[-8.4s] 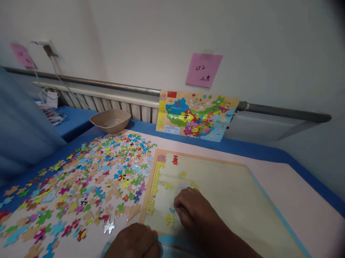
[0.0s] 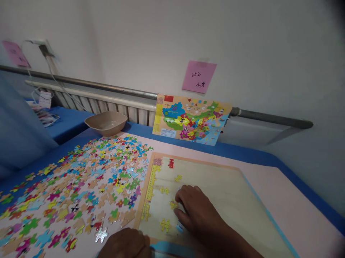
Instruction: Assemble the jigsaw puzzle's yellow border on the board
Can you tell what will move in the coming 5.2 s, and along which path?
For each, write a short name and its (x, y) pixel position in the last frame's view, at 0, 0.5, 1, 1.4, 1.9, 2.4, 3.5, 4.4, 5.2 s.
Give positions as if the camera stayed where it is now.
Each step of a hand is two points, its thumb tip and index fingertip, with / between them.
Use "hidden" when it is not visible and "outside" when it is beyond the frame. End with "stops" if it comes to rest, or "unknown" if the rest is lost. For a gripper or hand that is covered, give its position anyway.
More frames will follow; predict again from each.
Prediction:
yellow puzzle piece: (174, 206) (174, 206) (170, 205) (170, 206) (170, 206) (170, 206) (154, 204) stops
right hand: (179, 209)/(178, 206) (180, 209)/(178, 206) (174, 204)/(173, 208) (175, 202)/(172, 207) (175, 202)/(173, 206) (176, 202)/(174, 207) (159, 200)/(158, 205) (159, 210)/(153, 204) (158, 209)/(155, 206)

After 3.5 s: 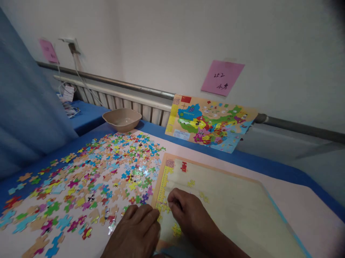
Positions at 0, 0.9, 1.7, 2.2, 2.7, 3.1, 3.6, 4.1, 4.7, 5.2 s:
left hand: (170, 251)/(161, 229) (163, 233)/(160, 226) (164, 230)/(161, 227) (165, 228)/(161, 227) (163, 225)/(160, 226) (161, 226)/(160, 226) (158, 227)/(158, 221) (158, 226)/(158, 220) (163, 229)/(163, 222) (166, 242)/(163, 227)
right hand: (172, 203)/(171, 208) (170, 214)/(163, 206) (169, 212)/(166, 209) (166, 211)/(165, 211) (174, 214)/(169, 210) (171, 212)/(169, 211) (172, 212)/(168, 210) stops

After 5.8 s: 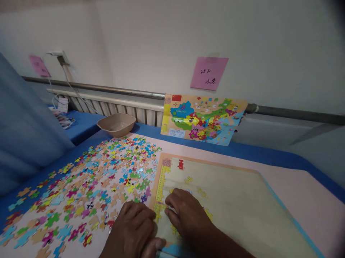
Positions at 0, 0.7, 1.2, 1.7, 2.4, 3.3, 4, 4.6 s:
yellow puzzle piece: (208, 214) (208, 214) (208, 214) (208, 214) (207, 214) (193, 214) (181, 206) (176, 207)
right hand: (170, 211)/(168, 211) (169, 210)/(168, 210) (179, 189)/(177, 194) (206, 178)/(204, 184) (210, 216)/(217, 217) (203, 220)/(196, 217) (187, 202)/(178, 203) (181, 202)/(176, 207)

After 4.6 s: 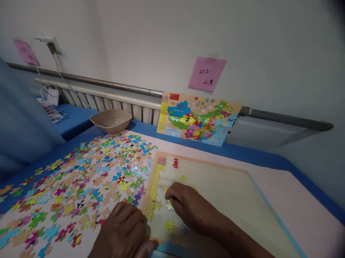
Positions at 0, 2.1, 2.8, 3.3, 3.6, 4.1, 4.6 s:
yellow puzzle piece: (170, 205) (182, 208) stops

